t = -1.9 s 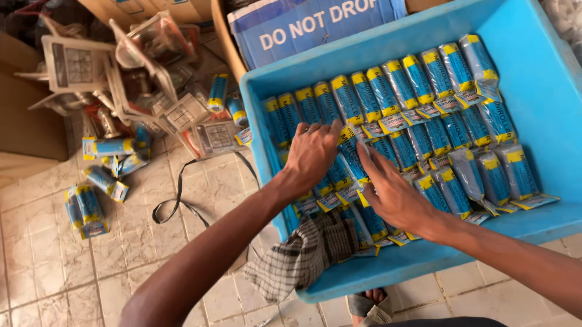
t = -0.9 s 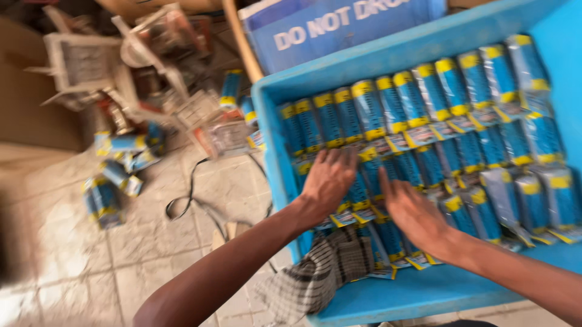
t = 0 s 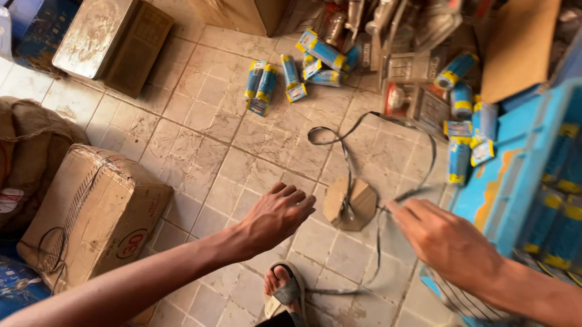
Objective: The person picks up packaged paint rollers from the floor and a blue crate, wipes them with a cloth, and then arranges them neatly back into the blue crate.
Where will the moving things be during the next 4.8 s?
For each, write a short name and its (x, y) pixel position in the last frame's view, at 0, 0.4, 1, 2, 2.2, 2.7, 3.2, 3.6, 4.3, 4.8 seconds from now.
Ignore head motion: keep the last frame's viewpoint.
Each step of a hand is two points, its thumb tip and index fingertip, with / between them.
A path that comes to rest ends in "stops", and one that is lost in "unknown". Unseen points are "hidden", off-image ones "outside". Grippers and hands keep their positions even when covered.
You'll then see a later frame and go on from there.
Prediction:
blue and yellow packaged paint roller: (266, 84) (266, 84) (280, 99) (364, 151) (399, 176) (425, 207) hidden hidden (415, 211) (410, 223)
grey checkered cloth: (468, 300) (468, 300) (468, 300) (468, 300) (468, 300) (455, 297) (434, 226) (428, 234) (464, 238) (472, 239)
left hand: (313, 209)/(307, 209) (287, 156)/(286, 151) (284, 102)/(300, 95) (346, 158)/(360, 137) (362, 172)/(380, 153) (362, 200)/(387, 179) (382, 218)/(392, 213) (378, 222)/(389, 217) (365, 196)/(381, 189) (365, 208)/(377, 199)
right hand: (410, 227)/(388, 202) (326, 175)/(319, 164) (269, 124)/(275, 107) (390, 187)/(376, 176) (417, 206)/(395, 195) (512, 326)/(451, 284) (424, 248)/(400, 227) (431, 255)/(389, 230) (489, 245)/(466, 222) (480, 249)/(464, 215)

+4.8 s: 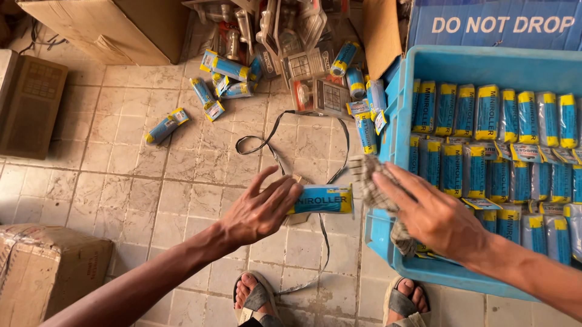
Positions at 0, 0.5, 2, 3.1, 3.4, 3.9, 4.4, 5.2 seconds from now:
blue and yellow packaged paint roller: (320, 200) (322, 200) (343, 194) (340, 197) (339, 198) (327, 188) (323, 193) (318, 195)
grey checkered cloth: (384, 195) (360, 195) (360, 221) (352, 192) (363, 191) (385, 188) (365, 190) (356, 190)
left hand: (291, 199)/(300, 188) (300, 201)/(312, 189) (318, 209)/(336, 196) (313, 199)/(323, 182) (319, 204)/(336, 184) (304, 184)/(312, 169) (299, 194)/(309, 178) (300, 196)/(308, 175)
right hand: (393, 202)/(370, 178) (391, 213)/(361, 193) (376, 211)/(353, 207) (354, 212)/(323, 203) (371, 206)/(347, 190) (391, 183)/(368, 162) (389, 203)/(363, 187) (375, 204)/(352, 180)

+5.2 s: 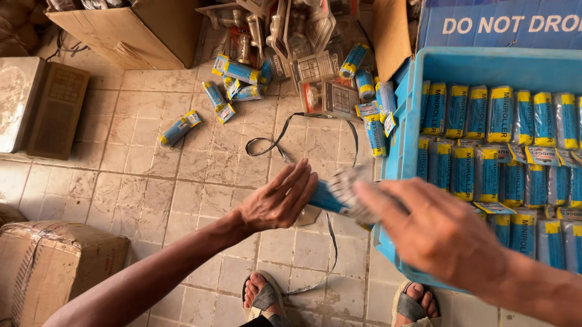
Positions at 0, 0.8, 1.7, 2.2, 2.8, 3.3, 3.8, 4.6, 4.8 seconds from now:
blue and yellow packaged paint roller: (326, 196) hidden hidden hidden (316, 178) (368, 192) (535, 182) (502, 186) (506, 181)
grey checkered cloth: (362, 193) (386, 201) (373, 179) (387, 192) (455, 234) (462, 230) stops
left hand: (308, 197)/(316, 177) (306, 206)/(324, 180) (294, 196)/(308, 172) (308, 207)/(324, 181) (293, 179)/(294, 158) (334, 183)/(345, 167) (503, 150)/(521, 137) (468, 174)/(505, 171) (472, 169)/(515, 157)
right hand: (382, 206)/(359, 182) (357, 228)/(324, 207) (360, 221)/(320, 200) (353, 235)/(323, 213) (390, 262)/(378, 232) (393, 269)/(390, 240) (500, 214)/(522, 175) (488, 209)/(509, 176) (488, 201)/(507, 169)

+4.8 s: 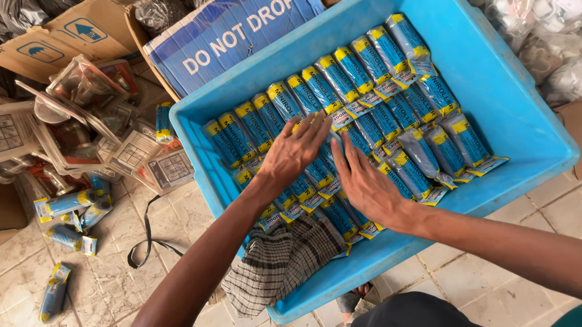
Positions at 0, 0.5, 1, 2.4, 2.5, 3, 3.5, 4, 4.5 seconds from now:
blue and yellow packaged paint roller: (330, 153) (311, 162) stops
blue and yellow packaged paint roller: (54, 294) (54, 294) (54, 294) (54, 294) (54, 294) (66, 288) (73, 314) outside (126, 298)
left hand: (315, 149)/(331, 122) (312, 171)/(298, 134) (309, 171)/(295, 133) (150, 319)/(121, 308) (137, 313)/(109, 303) (111, 282)/(81, 278) (106, 307)/(98, 292) (118, 314)/(121, 281) (170, 277)/(171, 243)
right hand: (333, 175)/(326, 142) (337, 182)/(317, 152) (324, 170)/(309, 148) (164, 281)/(135, 282) (144, 280)/(119, 276) (115, 261)/(82, 265) (138, 277)/(119, 274) (170, 301)/(132, 274) (217, 258)/(178, 254)

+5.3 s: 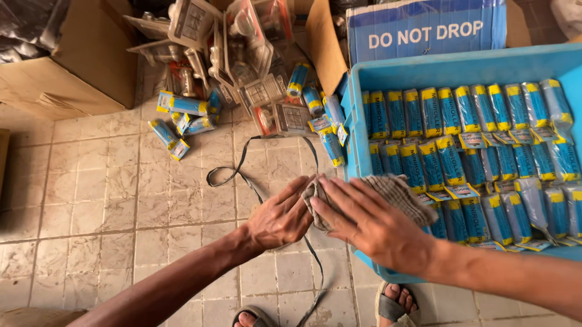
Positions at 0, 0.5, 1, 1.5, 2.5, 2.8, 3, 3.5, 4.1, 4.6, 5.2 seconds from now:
blue and yellow packaged paint roller: (318, 196) (321, 204) hidden hidden (339, 207) (337, 202) (345, 207) (327, 190) (331, 194) (330, 202) (328, 212)
grey checkered cloth: (377, 198) (355, 191) (376, 202) (405, 202) (388, 210) (378, 196) (382, 197) (396, 231) (376, 218) (374, 197) (379, 198)
left hand: (311, 209)/(317, 198) (301, 200)/(310, 186) (312, 216)/(319, 196) (328, 213)/(339, 200) (296, 206)/(310, 192) (303, 204)/(313, 190) (309, 210)/(316, 193) (291, 196)/(296, 173) (293, 193)/(307, 176) (313, 217)/(316, 199) (304, 208)/(313, 197)
right hand: (324, 232)/(313, 200) (372, 201)/(330, 189) (366, 227)/(329, 215) (399, 230)/(370, 216) (399, 213)/(366, 197) (381, 211)/(345, 201) (383, 205)/(352, 193) (393, 210)/(367, 204) (375, 198)/(366, 177) (351, 233)/(319, 215) (370, 231)/(338, 215)

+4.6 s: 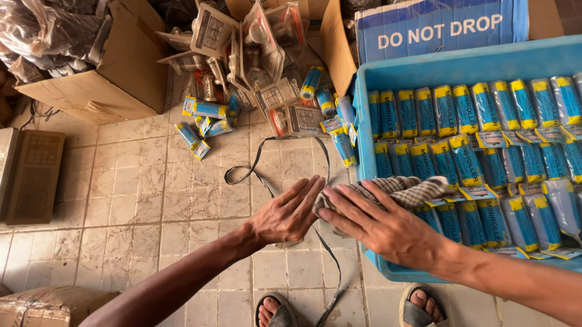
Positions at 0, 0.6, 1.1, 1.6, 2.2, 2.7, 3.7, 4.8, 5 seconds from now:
blue and yellow packaged paint roller: (327, 194) (326, 204) (326, 204) (320, 196) (312, 186) (347, 206) (483, 160) (487, 154) (487, 154)
grey checkered cloth: (382, 195) (388, 196) (379, 199) (401, 219) (380, 242) stops
left hand: (317, 212)/(322, 195) (310, 203)/(318, 192) (305, 199)/(313, 193) (294, 207)/(295, 189) (287, 197)/(287, 176) (326, 224)/(329, 194) (450, 166)/(487, 133) (437, 169)/(453, 148) (355, 204)/(360, 193)
right hand: (353, 227)/(322, 209) (374, 227)/(341, 210) (406, 221)/(353, 211) (392, 224)/(373, 199) (400, 234)/(369, 216) (361, 229)/(337, 213) (457, 193)/(469, 161) (456, 181)/(463, 144) (393, 199)/(387, 169)

